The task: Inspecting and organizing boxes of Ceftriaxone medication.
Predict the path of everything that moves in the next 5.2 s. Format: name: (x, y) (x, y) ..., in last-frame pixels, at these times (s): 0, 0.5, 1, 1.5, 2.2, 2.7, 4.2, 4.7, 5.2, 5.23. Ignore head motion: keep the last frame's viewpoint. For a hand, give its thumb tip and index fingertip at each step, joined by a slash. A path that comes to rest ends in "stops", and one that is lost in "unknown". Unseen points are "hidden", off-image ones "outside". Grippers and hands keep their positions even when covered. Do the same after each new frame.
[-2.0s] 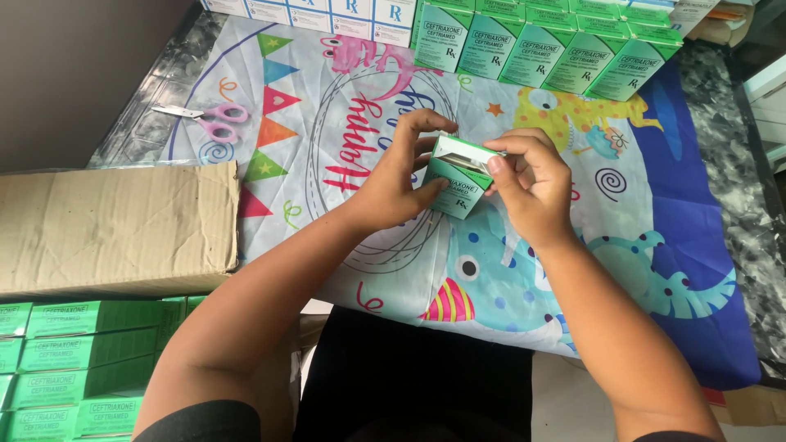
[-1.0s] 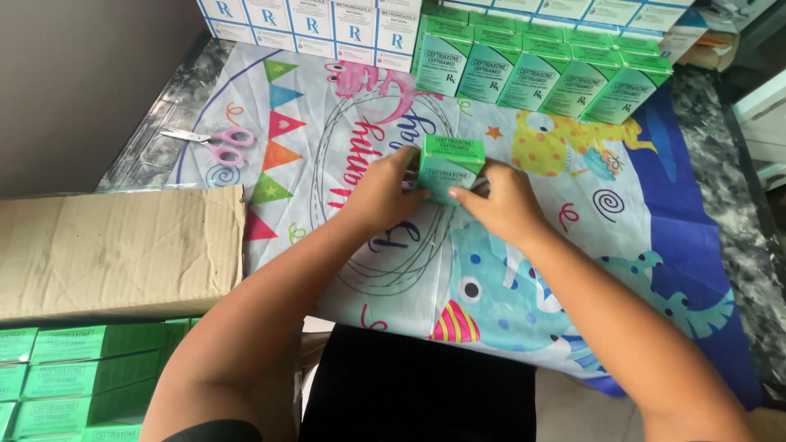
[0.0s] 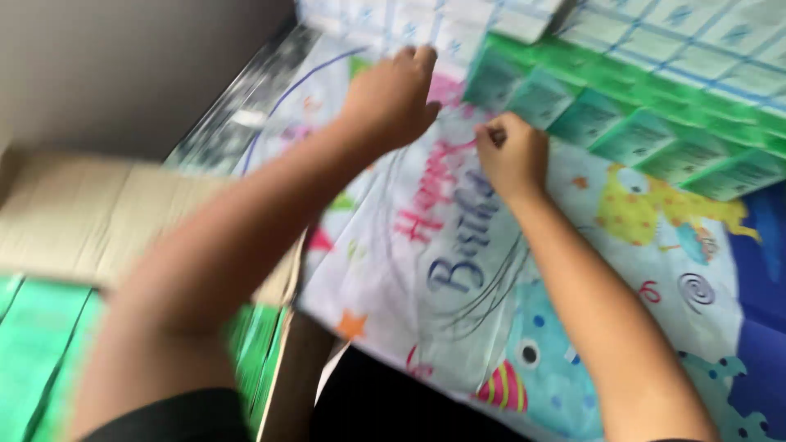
green Ceftriaxone box: hidden outside outside (168, 424) (462, 245) (511, 246) (520, 246) (526, 252) (535, 240) (536, 240)
left hand: (431, 113)/(417, 69) outside/(155, 417) (235, 406)/(200, 360) (218, 424)/(175, 376) (510, 271)/(543, 200) (531, 283)/(559, 206) (521, 278)/(552, 218) (520, 284)/(553, 227) (506, 271)/(550, 204) (506, 271)/(551, 204)
right hand: (474, 129)/(486, 136) (410, 196)/(413, 197) (397, 214)/(397, 210) (378, 242)/(381, 234) (505, 237)/(500, 190) (544, 250)/(532, 221) (539, 256)/(534, 250) (544, 256)/(536, 252) (568, 245)/(558, 242) (569, 245)/(559, 241)

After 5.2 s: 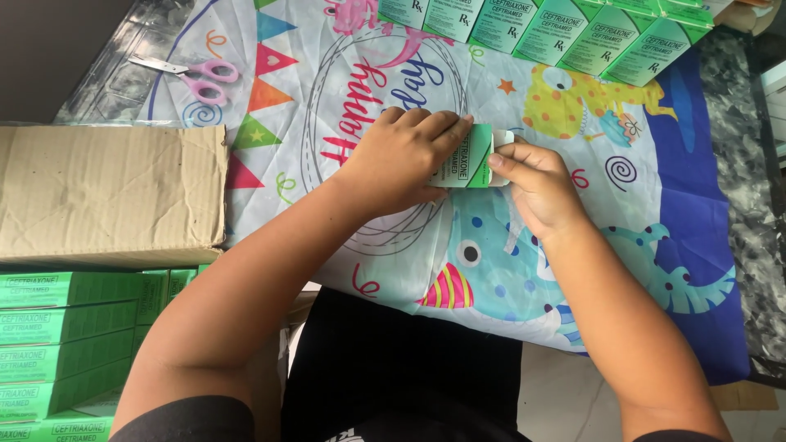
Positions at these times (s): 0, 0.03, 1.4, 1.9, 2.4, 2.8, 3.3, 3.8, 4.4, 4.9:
green Ceftriaxone box: (457, 157) (457, 157) (464, 158) (446, 154) (451, 159) (449, 162) (441, 153) (390, 118) (363, 126) (363, 126)
white plastic tray: hidden hidden hidden (488, 153) (490, 150) (488, 152) (486, 149) (486, 155) (481, 192) (471, 197)
glass vial with dark cap: hidden hidden hidden hidden hidden hidden (471, 144) (472, 151) (468, 194) (464, 175)
glass ampoule with teal label: hidden hidden hidden hidden hidden hidden (491, 164) (493, 173) (482, 210) (482, 210)
left hand: (435, 196)/(469, 117) (436, 195)/(470, 116) (439, 199)/(464, 123) (426, 196)/(443, 120) (429, 202)/(444, 123) (428, 206)/(441, 126) (417, 198)/(432, 118) (405, 162)/(370, 102) (460, 180)/(475, 167) (470, 153)/(487, 145)
right hand: (495, 160)/(486, 158) (496, 160)/(486, 157) (493, 162)/(488, 168) (505, 152)/(497, 159) (510, 143)/(506, 154) (503, 146)/(501, 156) (516, 143)/(509, 154) (520, 134)/(515, 147) (490, 147)/(495, 157) (485, 155)/(488, 165)

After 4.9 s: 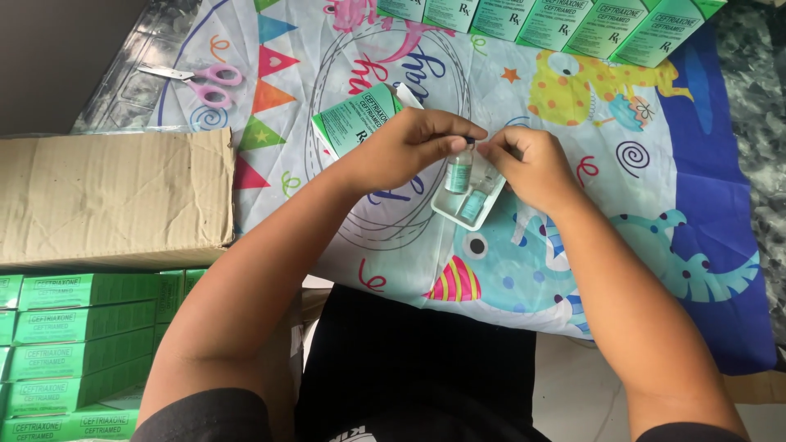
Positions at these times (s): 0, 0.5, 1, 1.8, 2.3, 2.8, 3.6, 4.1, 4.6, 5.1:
glass vial with dark cap: (459, 168) (441, 143) (448, 142) (448, 192) stops
glass ampoule with teal label: (475, 201) (475, 201) (475, 201) (475, 201) (475, 201) (464, 201) (490, 181) (491, 176) (487, 160) (468, 203)
left hand: (464, 146)/(482, 138) (453, 133)/(441, 125) (443, 125)/(451, 107) (455, 179)/(468, 164) (440, 227)/(461, 182) (440, 226)/(456, 181) (470, 219)/(472, 190) (467, 212)/(463, 193) (460, 193)/(459, 178) (404, 136)/(397, 94)
right hand: (482, 147)/(485, 158) (474, 152)/(483, 165) (471, 152)/(480, 166) (475, 153)/(478, 163) (481, 164)/(473, 152) (492, 187)/(478, 178) (523, 140)/(520, 144) (516, 133)/(519, 148) (522, 131)/(508, 112) (482, 177)/(476, 157)

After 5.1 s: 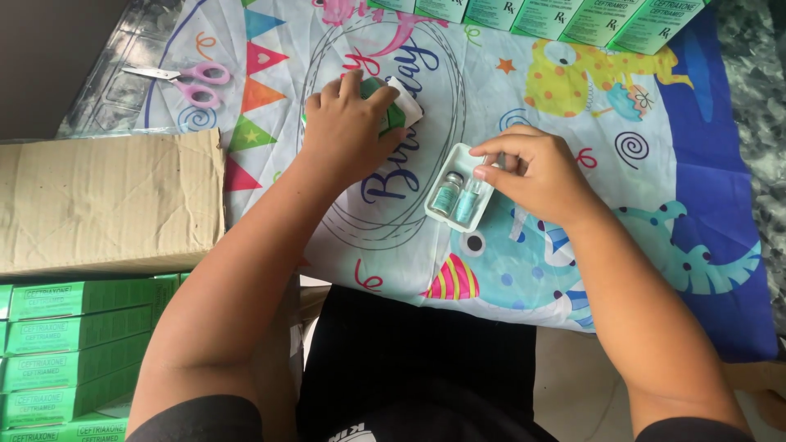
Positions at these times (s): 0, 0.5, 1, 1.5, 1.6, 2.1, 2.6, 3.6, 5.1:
green Ceftriaxone box: (362, 110) (415, 131) (433, 143) (399, 126) (395, 137) (389, 156) (382, 154) (406, 121) (387, 135)
white plastic tray: (461, 188) (461, 188) (461, 188) (461, 188) (459, 192) (457, 194) (455, 194) (469, 192) (497, 144)
glass vial with dark cap: (447, 194) (447, 194) (447, 194) (447, 194) (443, 195) (441, 198) (439, 196) (453, 192) (478, 126)
folded white paper leaflet: hidden (453, 128) (476, 141) (464, 202) (467, 207) (462, 212) (464, 203) (465, 205) (478, 150)
left hand: (402, 135)/(394, 93) (411, 164)/(443, 84) (441, 163)/(464, 100) (396, 160)/(428, 113) (395, 170)/(422, 118) (408, 152)/(411, 144) (409, 173)/(404, 146) (407, 128)/(425, 84) (429, 150)/(444, 102)
right hand: (480, 175)/(473, 156) (478, 163)/(476, 139) (482, 151)/(494, 135) (468, 189)/(460, 175) (467, 190)/(459, 163) (457, 206)/(463, 147) (467, 197)/(478, 186) (466, 204)/(474, 164) (482, 150)/(522, 118)

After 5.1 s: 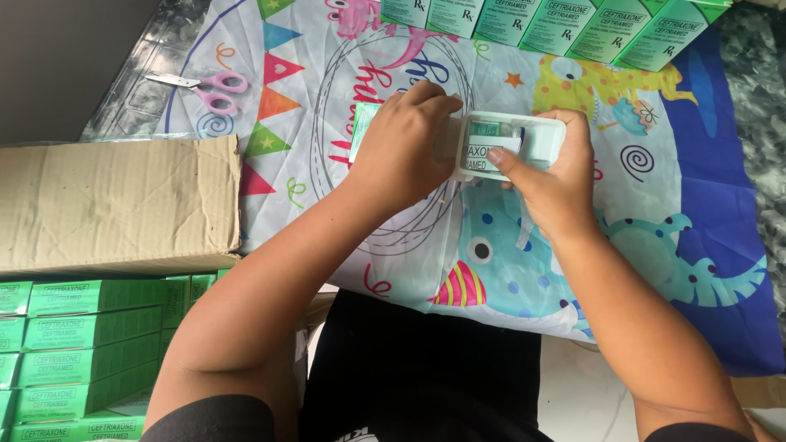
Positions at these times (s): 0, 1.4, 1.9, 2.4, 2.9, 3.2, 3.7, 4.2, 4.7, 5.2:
green Ceftriaxone box: (399, 138) (443, 155) (484, 146) (489, 158) (480, 157) (483, 155) (497, 125) (649, 75) (635, 64) (635, 64)
left hand: (441, 154)/(457, 105) (476, 174)/(480, 89) (473, 151)/(455, 81) (475, 168)/(469, 133) (474, 166)/(481, 102) (468, 164)/(493, 115) (473, 153)/(468, 100) (606, 96)/(602, 56) (590, 97)/(580, 51) unknown
right hand: (494, 153)/(536, 121) (480, 163)/(481, 132) (514, 141)/(532, 105) (537, 133)/(540, 124) (506, 145)/(513, 141) (501, 154)/(511, 141) (503, 149)/(513, 132) (634, 107)/(641, 99) (646, 100)/(704, 59) (339, 203)/(322, 183)

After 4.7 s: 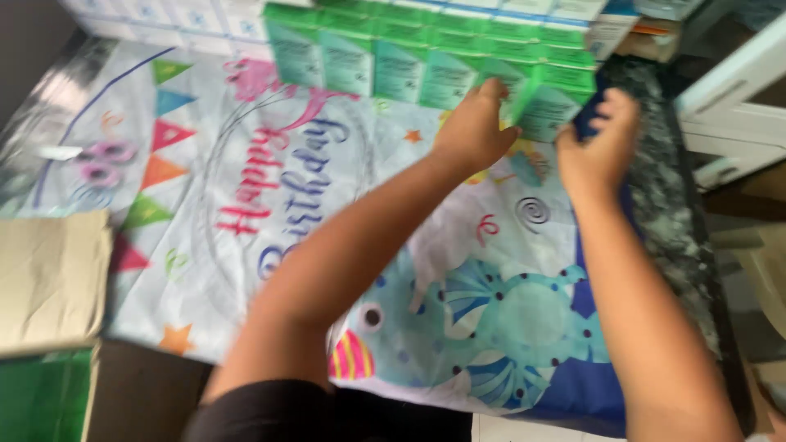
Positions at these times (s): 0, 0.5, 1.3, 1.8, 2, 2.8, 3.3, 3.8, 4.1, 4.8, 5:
green Ceftriaxone box: hidden hidden outside outside outside (180, 368) (428, 198) (433, 193) (431, 195) (407, 206) (405, 208)
right hand: (561, 131)/(601, 96) (277, 243)/(256, 226) (218, 309)/(209, 300) (182, 387)/(143, 374) outside (177, 369)/(151, 315) (449, 188)/(443, 174) (453, 179)/(444, 184) (455, 182)/(438, 182) (450, 209)/(439, 212) (430, 213)/(433, 211)

